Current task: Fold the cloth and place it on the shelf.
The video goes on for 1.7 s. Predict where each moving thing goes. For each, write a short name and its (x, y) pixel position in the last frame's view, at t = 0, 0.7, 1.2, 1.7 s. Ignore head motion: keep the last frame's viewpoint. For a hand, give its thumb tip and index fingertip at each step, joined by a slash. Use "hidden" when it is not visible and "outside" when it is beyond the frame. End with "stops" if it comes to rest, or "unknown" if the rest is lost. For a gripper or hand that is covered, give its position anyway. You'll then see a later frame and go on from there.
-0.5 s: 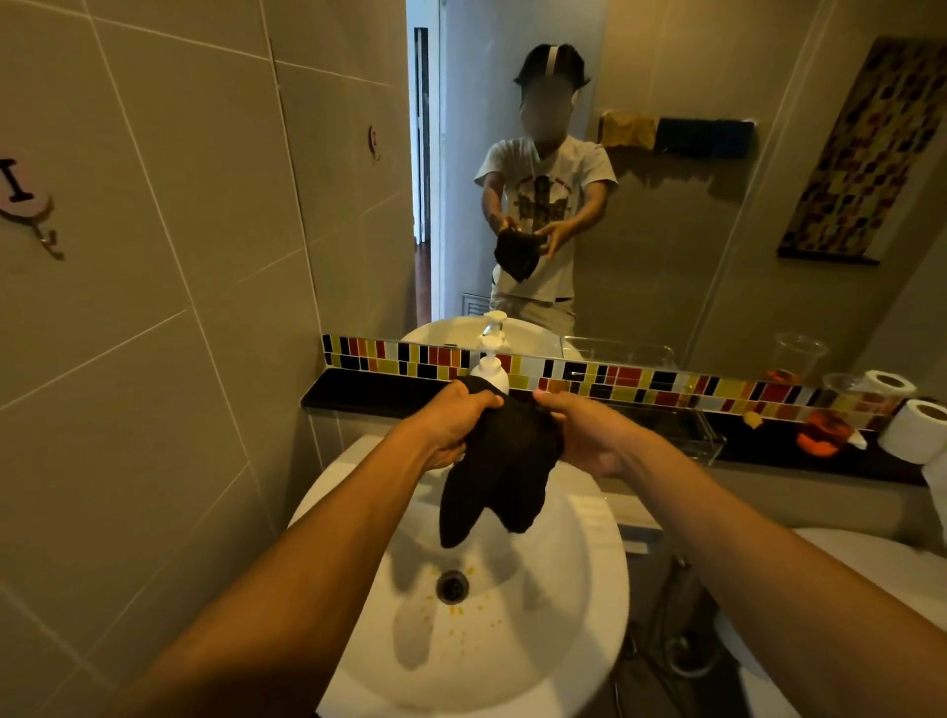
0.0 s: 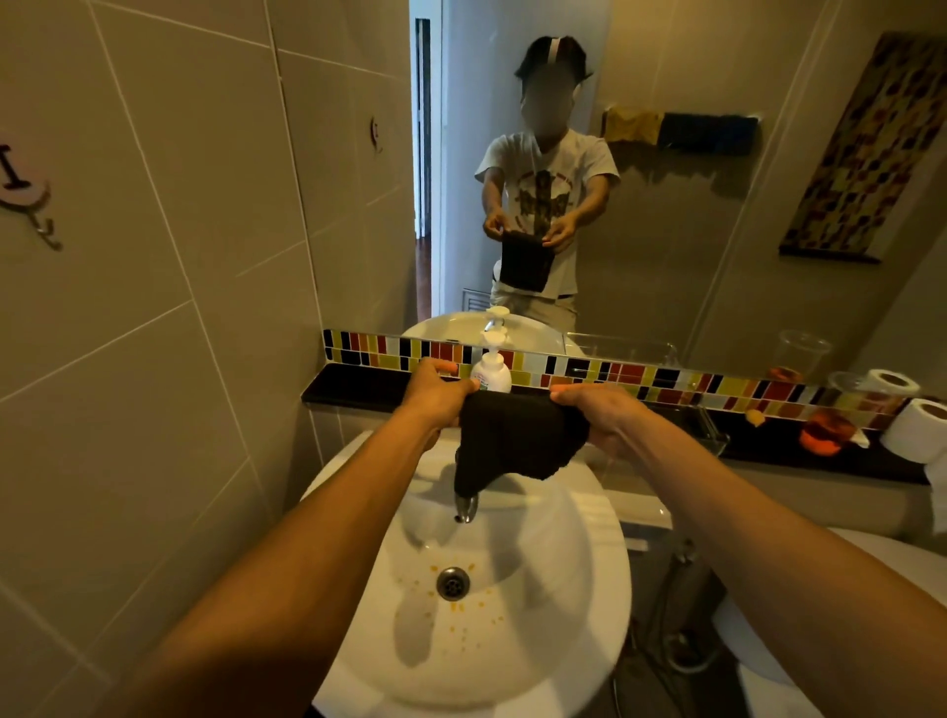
black cloth: (513, 435) (549, 448) (617, 417) (626, 355)
left hand: (475, 382)/(466, 371) (526, 404)/(528, 397) (589, 375)/(590, 374) (597, 329)/(603, 326)
right hand: (551, 399)/(548, 397) (591, 418)/(589, 423) (657, 387)/(653, 388) (660, 329)/(653, 330)

